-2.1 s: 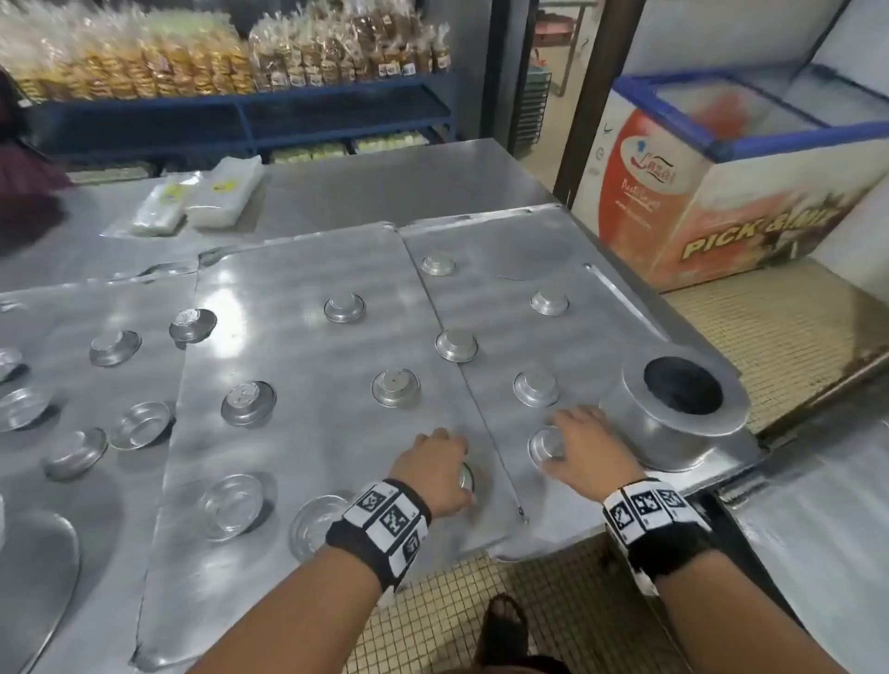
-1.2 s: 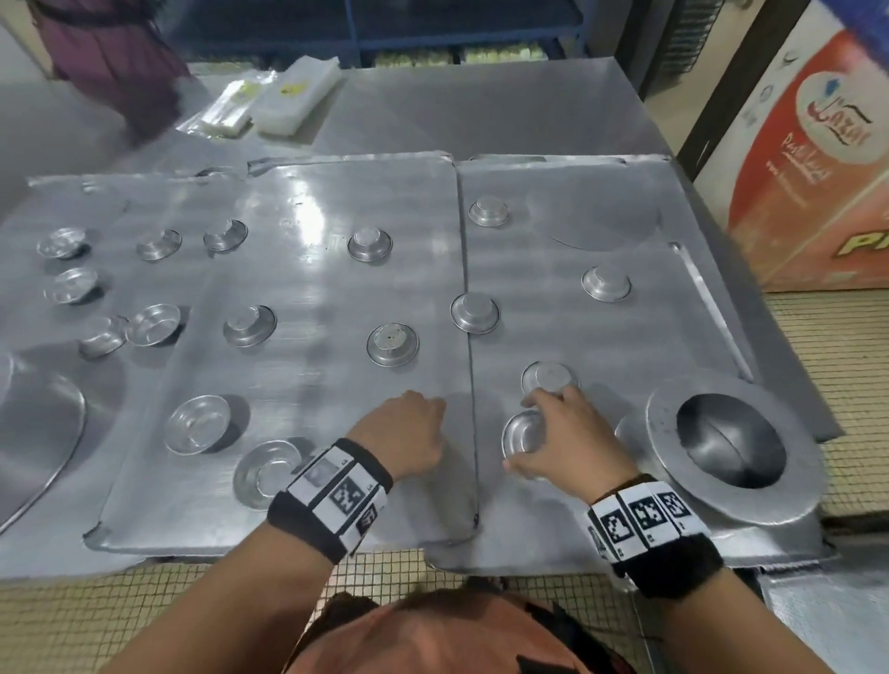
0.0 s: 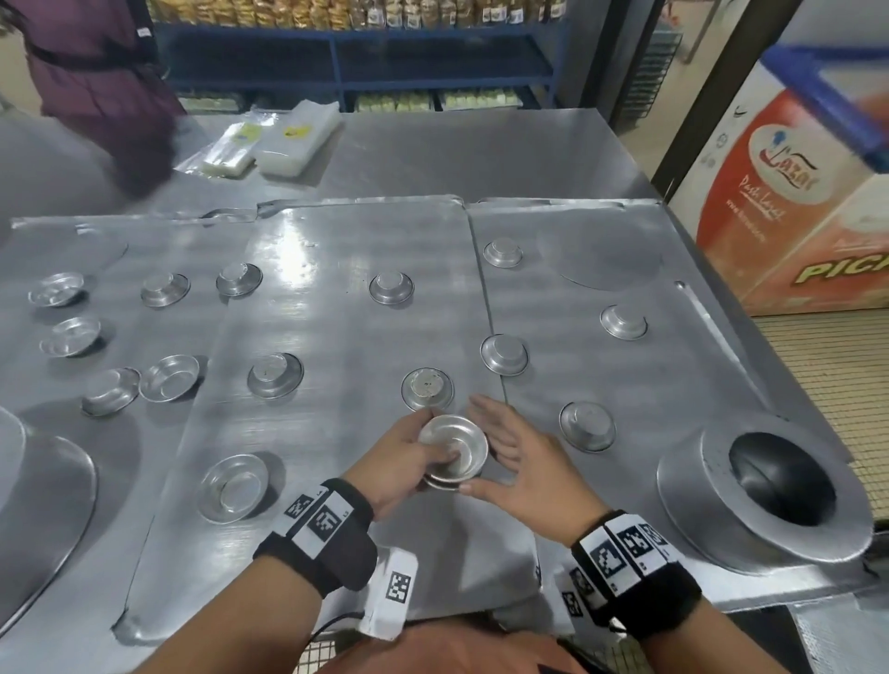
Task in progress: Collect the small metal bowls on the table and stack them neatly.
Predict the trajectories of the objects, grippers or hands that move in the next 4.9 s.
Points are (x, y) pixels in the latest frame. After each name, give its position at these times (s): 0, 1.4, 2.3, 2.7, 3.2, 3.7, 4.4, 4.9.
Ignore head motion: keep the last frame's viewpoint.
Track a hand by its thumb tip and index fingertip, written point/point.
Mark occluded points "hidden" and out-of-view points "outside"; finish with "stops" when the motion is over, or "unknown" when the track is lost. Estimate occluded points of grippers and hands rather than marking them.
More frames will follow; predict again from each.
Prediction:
small metal bowl: (453, 447) (416, 483) hidden hidden hidden hidden hidden hidden
small metal bowl: (586, 425) (436, 444) (264, 501) (216, 541) (187, 566) hidden hidden hidden
small metal bowl: (317, 538) (317, 538) (317, 538) (297, 519) (216, 530) (156, 559) (140, 550) (206, 513)
left hand: (461, 454)/(463, 430) (432, 418)/(440, 436) (264, 495)/(267, 470) (216, 535)/(227, 509) (173, 506)/(202, 513) (171, 544)/(172, 524) (145, 545)/(156, 522) (203, 464)/(231, 461)
right hand: (460, 494)/(469, 400) (433, 482)/(446, 409) (337, 506)/(338, 474) (326, 490)/(318, 493) (250, 496)/(245, 500) (189, 524)/(185, 521) (256, 467)/(236, 466) (272, 450)/(248, 448)

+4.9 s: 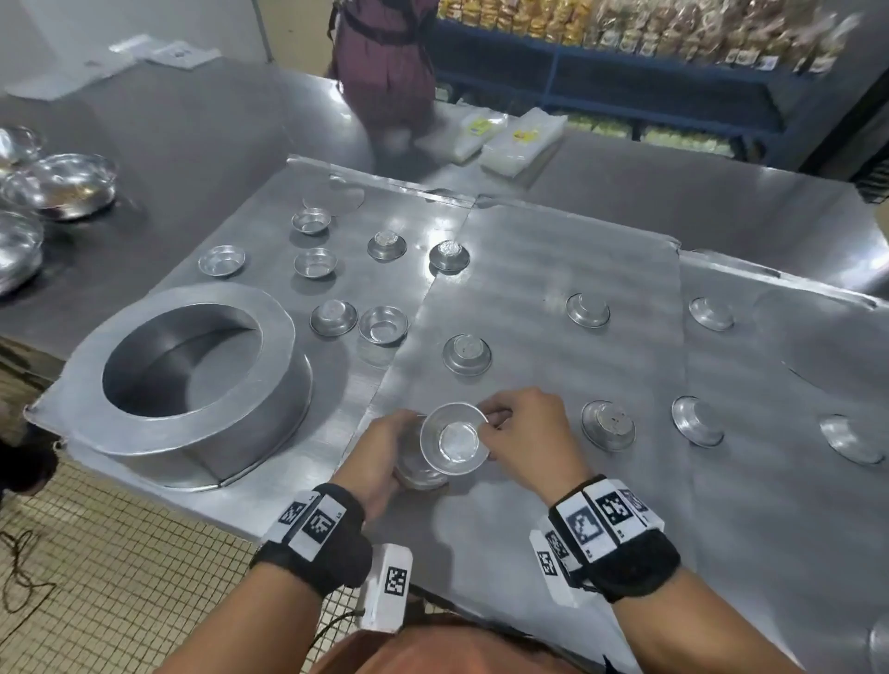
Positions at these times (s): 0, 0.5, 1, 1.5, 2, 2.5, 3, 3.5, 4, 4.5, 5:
small metal bowl: (454, 438) (512, 454) (539, 464) (537, 468) (544, 488) hidden hidden hidden hidden hidden hidden
small metal bowl: (607, 425) (607, 425) (602, 421) (608, 418) (569, 449) (562, 463) (559, 459) (553, 461) (551, 470) hidden hidden
small metal bowl: (697, 420) (697, 420) (697, 420) (697, 420) (697, 420) (697, 420) (693, 413) (679, 428) (621, 434) (570, 450) (614, 444)
left hand: (424, 415)/(443, 421) (516, 443)/(520, 441) (542, 458)/(559, 448) (557, 455)/(561, 452) (577, 451)/(570, 456) (570, 463)/(579, 451) (570, 460)/(573, 449) (562, 462)/(565, 451) (573, 429)/(576, 449) (585, 453)/(591, 442) (631, 444)/(639, 436)
right hand: (491, 429)/(470, 419) (548, 450)/(533, 442) (592, 445)/(616, 415) (593, 440)/(618, 388) (576, 486)/(600, 429) (588, 500)/(586, 433) (680, 421)/(706, 401) (667, 437)/(699, 415) (612, 460)/(635, 412) (593, 494)/(610, 428) (706, 451)/(713, 412)

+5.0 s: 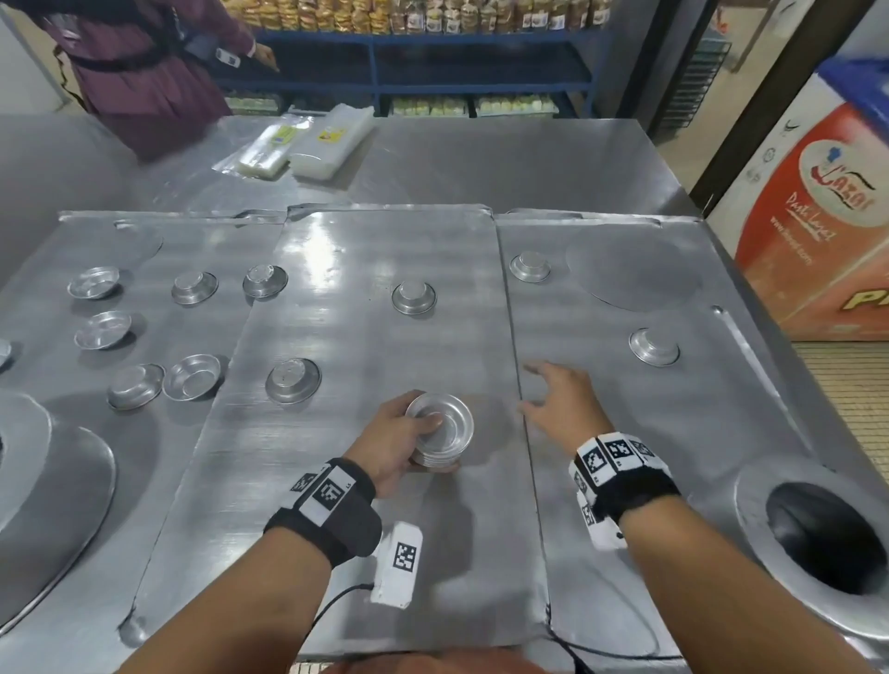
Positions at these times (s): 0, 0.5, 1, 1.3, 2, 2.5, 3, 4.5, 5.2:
small metal bowl: (439, 427) (504, 384) (496, 391) (458, 403) hidden hidden hidden hidden hidden
small metal bowl: (653, 346) (644, 338) (620, 323) (536, 321) (394, 423) (304, 448) (180, 474) hidden hidden
small metal bowl: (293, 379) (293, 379) (293, 379) (293, 379) (293, 379) (293, 379) (291, 378) (335, 442) (441, 452)
left hand: (443, 423)/(449, 414) (499, 386)/(507, 372) (491, 394)/(499, 380) (466, 388)/(466, 390) (407, 428)/(417, 405) (321, 448)/(332, 425) (215, 473)/(222, 450) (329, 450)/(343, 426) (432, 452)/(448, 437)
right hand: (524, 403)/(524, 365) (633, 346)/(651, 336) (600, 324)/(630, 316) (513, 345)/(542, 296) (405, 461)/(422, 402) (339, 469)/(332, 402) (279, 397)/(298, 363) (310, 499)/(337, 409) (462, 460)/(444, 450)

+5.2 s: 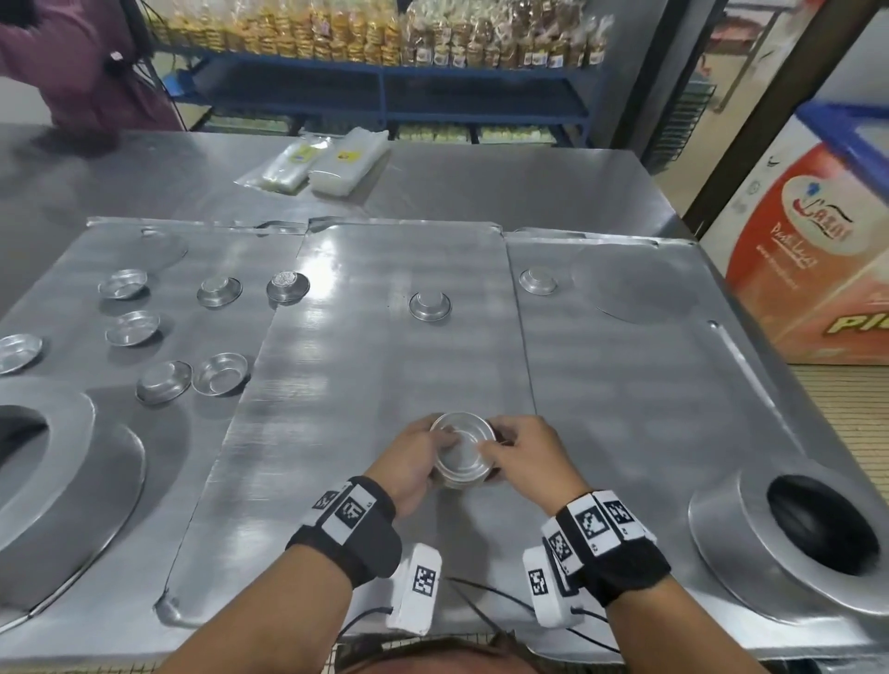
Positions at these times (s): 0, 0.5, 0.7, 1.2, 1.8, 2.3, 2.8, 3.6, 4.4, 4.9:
small metal bowl: (461, 446) (495, 484) (500, 491) (502, 492) (506, 485) stops
small metal bowl: (429, 306) (429, 306) (429, 306) (429, 306) (429, 306) (444, 302) (432, 310) (410, 324) (337, 410) hidden
small metal bowl: (538, 282) (538, 282) (538, 282) (538, 282) (538, 282) (536, 280) (531, 283) (532, 257) (354, 402) (325, 430)
left hand: (455, 445)/(469, 432) (477, 496)/(505, 470) (483, 504)/(509, 475) (486, 501)/(500, 476) (461, 356)/(460, 339) (456, 312)/(439, 290) (448, 310)/(440, 308) (394, 316)/(407, 310) (354, 386)/(358, 391) (316, 429)/(327, 419)
right hand: (484, 451)/(468, 441) (523, 481)/(505, 476) (526, 488)/(506, 481) (528, 490)/(513, 490) (548, 368)/(545, 359) (539, 294)/(548, 280) (520, 289)/(538, 278) (520, 280)/(530, 242) (310, 434)/(347, 380) (305, 483)/(329, 412)

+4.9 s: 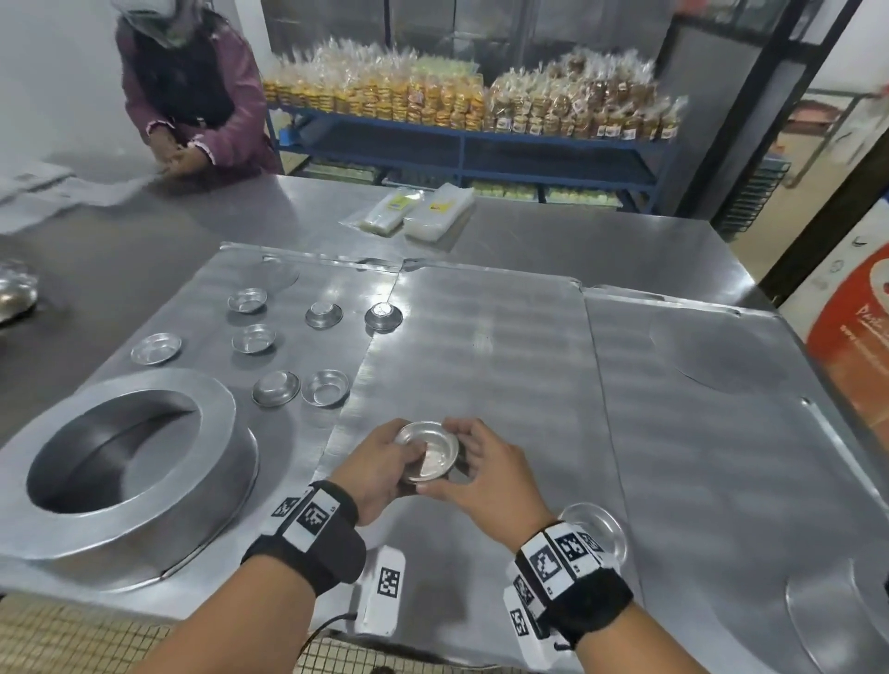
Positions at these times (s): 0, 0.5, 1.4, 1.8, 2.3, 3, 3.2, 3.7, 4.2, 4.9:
small metal bowl: (426, 450) (324, 429) (200, 359) (193, 363) hidden hidden hidden hidden hidden hidden
small metal bowl: (325, 388) (325, 388) (314, 378) (237, 333) (196, 359) (170, 363) (166, 365) (174, 367) hidden hidden
small metal bowl: (275, 389) (275, 389) (275, 389) (275, 389) (275, 389) (263, 380) (258, 365) (178, 321) (154, 351) (116, 344)
left hand: (425, 447)/(432, 440) (323, 425)/(336, 411) (200, 365)/(217, 348) (207, 320)/(224, 335) (192, 369)/(202, 345) (163, 372)/(169, 355) (161, 373)/(165, 355) (170, 328)/(186, 346) (154, 357)/(165, 342) (112, 347)/(120, 332)
right hand: (419, 495)/(442, 432) (342, 479)/(357, 396) (338, 366)/(332, 364) (263, 317)/(258, 311) (215, 350)/(212, 343) (247, 388)/(276, 376) (238, 375)/(273, 355) (164, 340)/(194, 304) (147, 376)/(167, 327) (224, 357)/(244, 315)

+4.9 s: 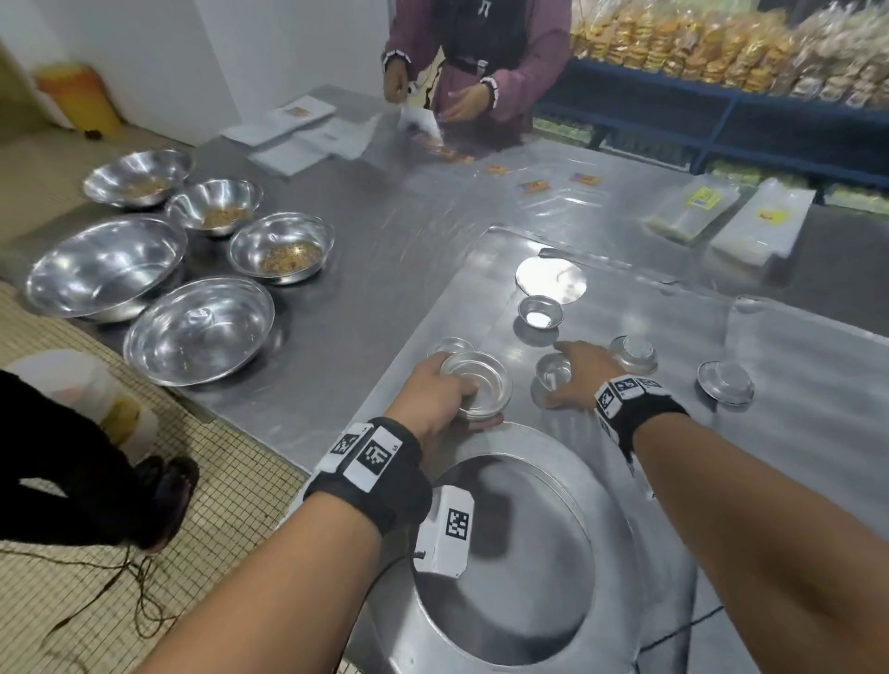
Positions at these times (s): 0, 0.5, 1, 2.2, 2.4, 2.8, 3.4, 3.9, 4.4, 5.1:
small metal bowl: (475, 384) (435, 372) hidden hidden hidden hidden hidden hidden hidden hidden
small metal bowl: (554, 371) (505, 339) (414, 368) (381, 376) hidden hidden hidden hidden hidden hidden
small metal bowl: (451, 349) hidden hidden (416, 342) (397, 355) (394, 364) (408, 369) (394, 359) hidden hidden
small metal bowl: (540, 313) (540, 313) (540, 313) (540, 313) (540, 313) (540, 313) (530, 313) (460, 304) (469, 377) (604, 414)
left hand: (475, 390)/(481, 370) (440, 363)/(442, 357) (423, 370)/(424, 360) (393, 350)/(393, 364) (404, 355)/(396, 361) (403, 366)/(404, 352) (408, 375)/(409, 362) (396, 364)/(403, 350) (470, 400)/(484, 374) (619, 437)/(614, 409)
right hand: (542, 400)/(559, 343) (494, 374)/(499, 310) (413, 404)/(404, 339) (419, 372)/(401, 321) (401, 385)/(380, 334) (395, 399)/(377, 343) (507, 328)/(518, 319) (457, 343)/(449, 287) (483, 437)/(456, 344) (671, 418)/(670, 362)

